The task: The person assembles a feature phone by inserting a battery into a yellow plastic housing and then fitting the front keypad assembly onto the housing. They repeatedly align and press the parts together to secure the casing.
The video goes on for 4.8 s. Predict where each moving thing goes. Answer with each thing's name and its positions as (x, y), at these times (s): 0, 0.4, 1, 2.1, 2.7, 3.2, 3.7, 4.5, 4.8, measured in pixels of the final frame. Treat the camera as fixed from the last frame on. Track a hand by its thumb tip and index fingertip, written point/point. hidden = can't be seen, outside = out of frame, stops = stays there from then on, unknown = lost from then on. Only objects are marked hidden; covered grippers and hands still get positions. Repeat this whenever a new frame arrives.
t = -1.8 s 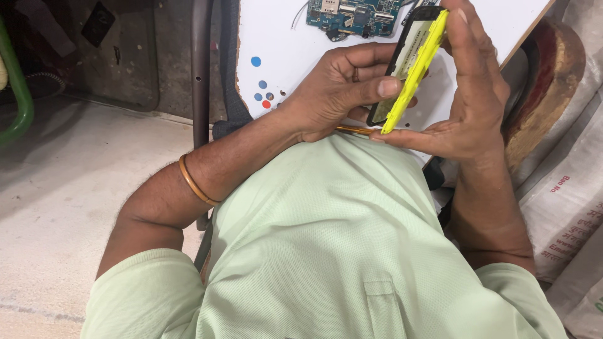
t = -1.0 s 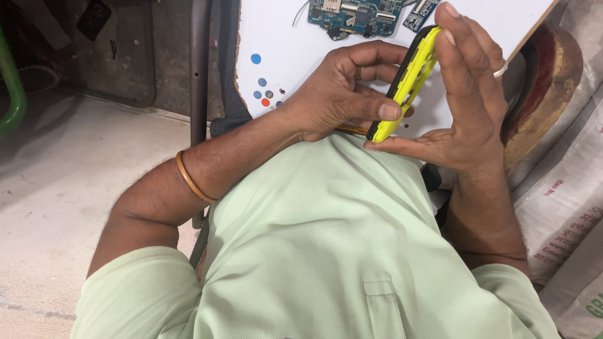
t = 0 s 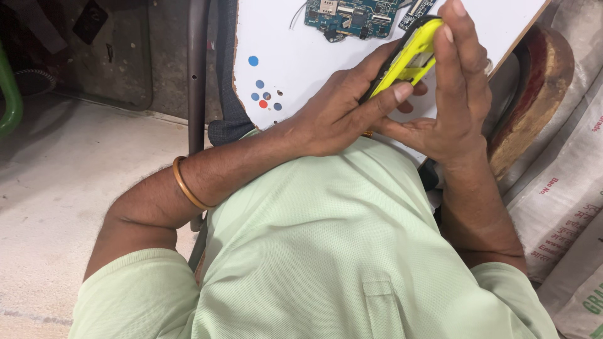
yellow plastic phone housing: (406, 68) (411, 46) (415, 61) (400, 59) (401, 62) (399, 57) (404, 60) (400, 64) (412, 85)
black phone front keypad assembly: (394, 64) (405, 37) (417, 73) (415, 65) (412, 67) (410, 63) (416, 65) (407, 75) (411, 96)
left hand: (401, 93)/(407, 44) (385, 76)/(399, 12) (391, 96)/(401, 41) (379, 69)/(404, 50) (382, 72)/(412, 62) (383, 77)/(405, 46) (389, 79)/(403, 17) (392, 91)/(409, 42) (389, 102)/(417, 66)
right hand: (363, 106)/(443, 35) (382, 120)/(447, 13) (446, 74)/(466, 27) (377, 124)/(444, 27) (373, 122)/(434, 29) (372, 122)/(442, 24) (378, 124)/(445, 29) (391, 121)/(482, 21) (452, 100)/(449, 59)

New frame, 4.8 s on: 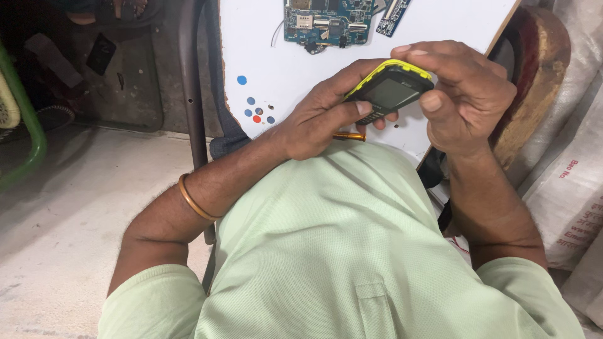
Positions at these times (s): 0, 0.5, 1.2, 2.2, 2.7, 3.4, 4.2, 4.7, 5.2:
yellow plastic phone housing: (386, 86) (375, 81) (360, 66) (358, 77) (359, 80) (357, 73) (361, 71) (359, 68) (384, 106)
black phone front keypad assembly: (387, 96) (384, 89) (369, 70) (369, 79) (371, 81) (369, 76) (370, 75) (368, 71) (387, 114)
left hand: (368, 103)/(392, 65) (379, 97)/(399, 70) (339, 64)/(388, 66) (347, 68)/(391, 61) (346, 72)/(392, 58) (343, 64)/(390, 63) (349, 67)/(391, 57) (371, 91)/(371, 49) (386, 132)/(395, 104)
right hand: (423, 98)/(418, 57) (409, 71)/(420, 48) (341, 126)/(387, 29) (349, 143)/(392, 40) (346, 147)/(398, 40) (342, 135)/(389, 46) (342, 132)/(389, 49) (340, 111)/(401, 34) (409, 103)/(404, 80)

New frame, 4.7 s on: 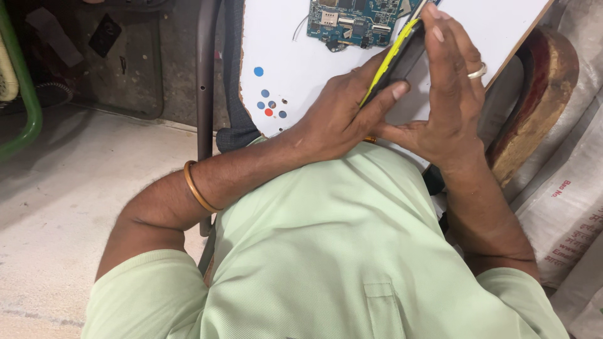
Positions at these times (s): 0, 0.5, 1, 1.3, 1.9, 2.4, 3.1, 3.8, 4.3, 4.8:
yellow plastic phone housing: (383, 69) (406, 108) (406, 111) (383, 82) (365, 77) (359, 108) (402, 96) (390, 82) (401, 79) (404, 81)
black phone front keypad assembly: (392, 73) (409, 117) (408, 119) (395, 104) (370, 76) (384, 80) (406, 85) (391, 72) (391, 70) (395, 74)
left hand: (393, 93)/(394, 53) (405, 134)/(414, 108) (394, 135)/(417, 87) (370, 110)/(393, 50) (366, 97)/(361, 49) (359, 114)/(359, 99) (384, 115)/(398, 78) (382, 94)/(392, 66) (390, 112)/(383, 50) (396, 112)/(391, 47)
right hand: (358, 111)/(437, 37) (436, 106)/(430, 83) (423, 121)/(429, 84) (398, 99)/(412, 44) (390, 96)/(407, 32) (391, 104)/(390, 90) (435, 105)/(435, 73) (411, 90)/(431, 33) (405, 83)/(427, 22) (406, 87)/(431, 24)

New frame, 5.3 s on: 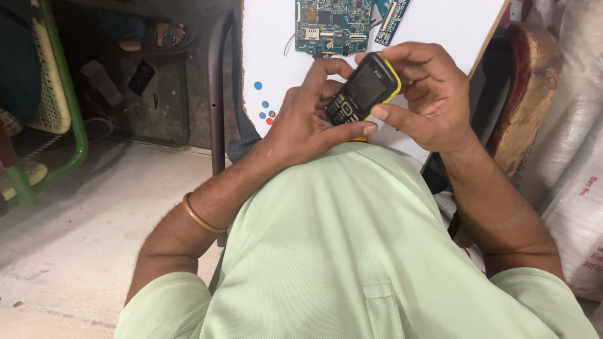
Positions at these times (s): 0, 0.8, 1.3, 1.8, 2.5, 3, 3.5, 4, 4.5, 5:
yellow plastic phone housing: (369, 94) (350, 103) (343, 100) (338, 85) (338, 82) (325, 81) (344, 63) (357, 76) (316, 80) (315, 71)
black phone front keypad assembly: (361, 93) (354, 107) (350, 107) (348, 88) (347, 86) (327, 80) (362, 54) (375, 81) (376, 78) (367, 79)
left hand: (367, 123)/(346, 75) (347, 70)/(374, 100) (336, 63)/(375, 94) (333, 39)/(382, 70) (361, 82)/(374, 46) (304, 36)/(364, 41) (362, 74)/(349, 15) (370, 96)/(367, 35) (340, 77)/(343, 38) (352, 77)/(343, 39)
right hand: (379, 106)/(392, 56) (353, 101)/(378, 74) (366, 84)/(374, 61) (332, 143)/(350, 45) (329, 139)/(360, 44) (343, 133)/(367, 52) (350, 106)/(377, 30) (372, 92)/(395, 38) (385, 78)/(412, 21) (374, 85)/(389, 14)

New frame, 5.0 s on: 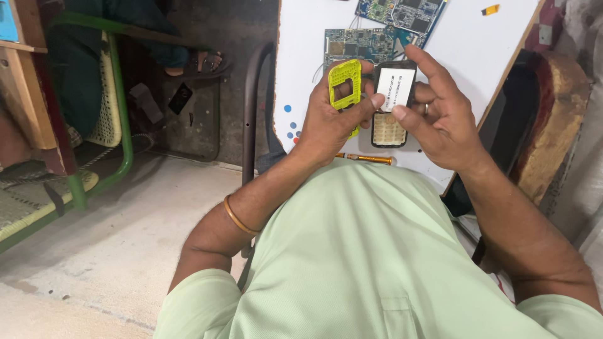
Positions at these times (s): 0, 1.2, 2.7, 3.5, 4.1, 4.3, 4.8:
yellow plastic phone housing: (346, 97) (364, 99) (349, 101) (346, 99) (346, 98) (348, 98) (352, 91)
black phone front keypad assembly: (393, 104) (403, 123) (387, 128) (387, 124) (389, 120) (406, 106) (420, 91)
left hand: (379, 102)/(371, 70) (395, 114)/(385, 80) (379, 101)/(376, 76) (381, 110)/(372, 76) (381, 104)/(368, 73) (346, 75)/(372, 61) (330, 64)/(370, 61)
right hand: (399, 109)/(413, 50) (419, 108)/(422, 90) (405, 103)/(392, 88) (396, 120)/(391, 90) (395, 119)/(396, 83) (411, 106)/(419, 71) (425, 92)/(439, 61)

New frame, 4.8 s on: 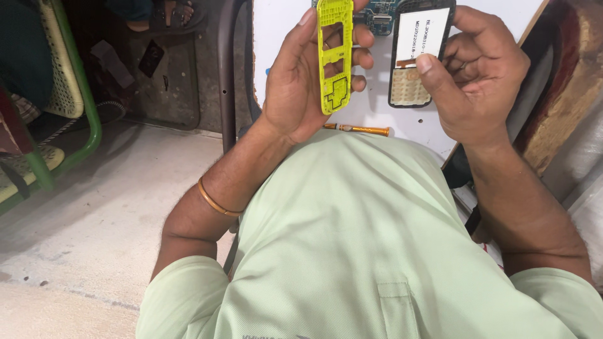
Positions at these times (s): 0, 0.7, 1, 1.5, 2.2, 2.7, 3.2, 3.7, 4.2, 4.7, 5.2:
yellow plastic phone housing: (335, 55) (365, 59) (370, 63) (380, 63) (339, 33) (362, 51) (372, 58) (386, 60) (390, 60) (404, 59) (401, 46)
black phone front keypad assembly: (419, 53) (409, 57) (407, 62) (409, 61) (407, 54) (404, 54) (411, 51) (414, 55) (398, 57) (403, 58) (399, 45)
left hand: (307, 18)/(359, 13) (357, 43)/(360, 28) (355, 40)/(364, 33) (363, 41)/(368, 51) (316, 39)/outside (357, 60)/(356, 41) (349, 51)/(369, 62) (365, 52)/(377, 69) (373, 50)/(361, 82) (346, 39)/(361, 41) (350, 45)/(363, 2)
right hand: (425, 54)/(445, 13) (412, 63)/(427, 22) (408, 68)/(423, 26) (409, 60)/(427, 13) (418, 56)/outside (410, 59)/(444, 13) (413, 59)/(440, 9) (418, 56)/(437, 2) (415, 65)/(418, 14) (386, 101)/(415, 18) (391, 82)/(417, 17)

